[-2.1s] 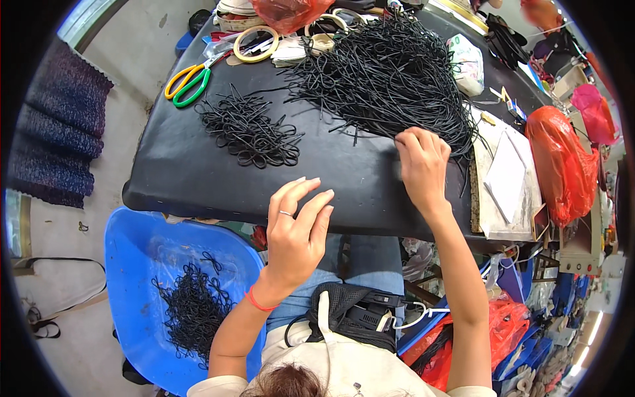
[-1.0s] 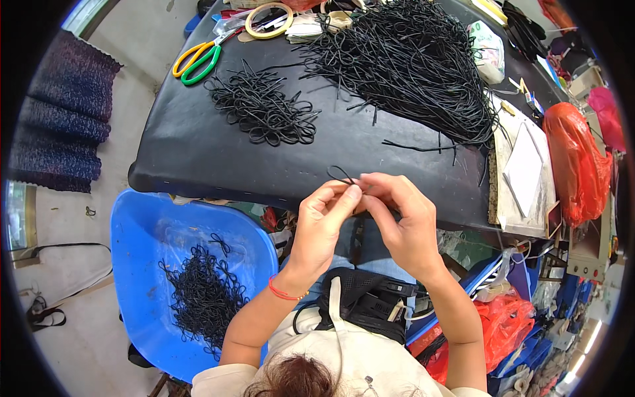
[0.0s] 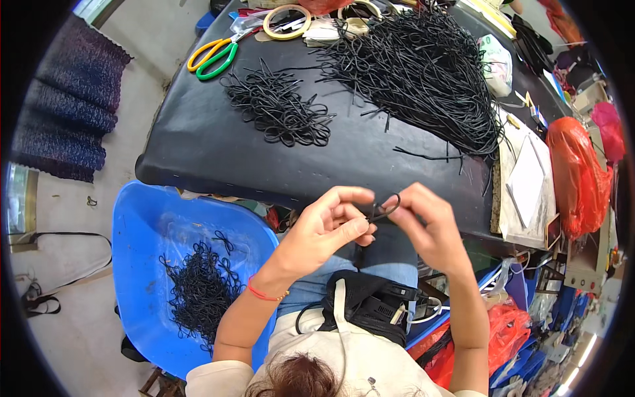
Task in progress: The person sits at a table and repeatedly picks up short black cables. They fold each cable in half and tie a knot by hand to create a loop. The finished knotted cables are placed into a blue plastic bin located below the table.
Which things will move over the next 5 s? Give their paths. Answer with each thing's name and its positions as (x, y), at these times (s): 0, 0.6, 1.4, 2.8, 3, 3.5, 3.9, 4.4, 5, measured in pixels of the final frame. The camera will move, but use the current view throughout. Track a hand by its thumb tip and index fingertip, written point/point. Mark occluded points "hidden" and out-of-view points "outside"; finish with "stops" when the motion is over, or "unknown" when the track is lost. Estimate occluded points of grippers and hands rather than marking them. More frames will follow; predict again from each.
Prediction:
short black cord: (381, 209) (372, 209) (374, 220) (381, 230) (382, 229) (385, 218) (377, 220) (383, 229) (401, 215)
left hand: (364, 219)/(373, 206) (363, 215)/(367, 200) (367, 232)/(364, 211) (374, 243)/(375, 235) (375, 241)/(379, 237) (379, 228)/(379, 224) (373, 229)/(380, 231) (379, 238)/(386, 233) (393, 221)/(396, 202)
right hand: (393, 210)/(392, 201) (383, 225)/(376, 220) (378, 208)/(378, 208) (381, 219)/(382, 228) (384, 216)/(390, 230) (394, 219)/(388, 218) (389, 234)/(382, 222) (391, 220)/(388, 223) (416, 204)/(405, 210)

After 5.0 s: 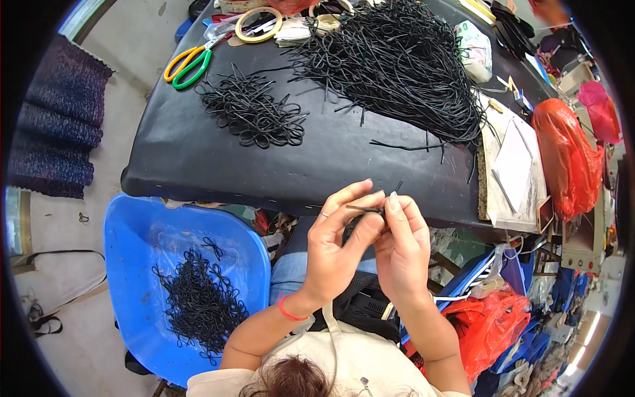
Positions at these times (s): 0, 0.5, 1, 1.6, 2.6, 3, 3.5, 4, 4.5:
short black cord: (380, 210) (358, 226) (366, 239) hidden hidden hidden hidden hidden hidden
short black cord: (406, 148) (406, 148) (406, 148) (416, 142) (338, 190) (337, 205) (342, 207) (341, 210) (347, 204)
left hand: (372, 216)/(375, 197) (363, 225)/(376, 230) (363, 235)/(376, 243) (305, 125)/(296, 95) (330, 192)/(342, 189) (322, 189)/(335, 192) (338, 205)/(350, 205) (333, 208)/(340, 198) (343, 210)/(351, 195)
right hand: (395, 198)/(384, 204) (377, 206)/(364, 206) (383, 201)/(366, 223) (421, 156)/(417, 144) (357, 209)/(350, 193) (368, 209)/(369, 195) (366, 224)/(360, 205) (367, 228)/(364, 212) (363, 225)/(357, 212)

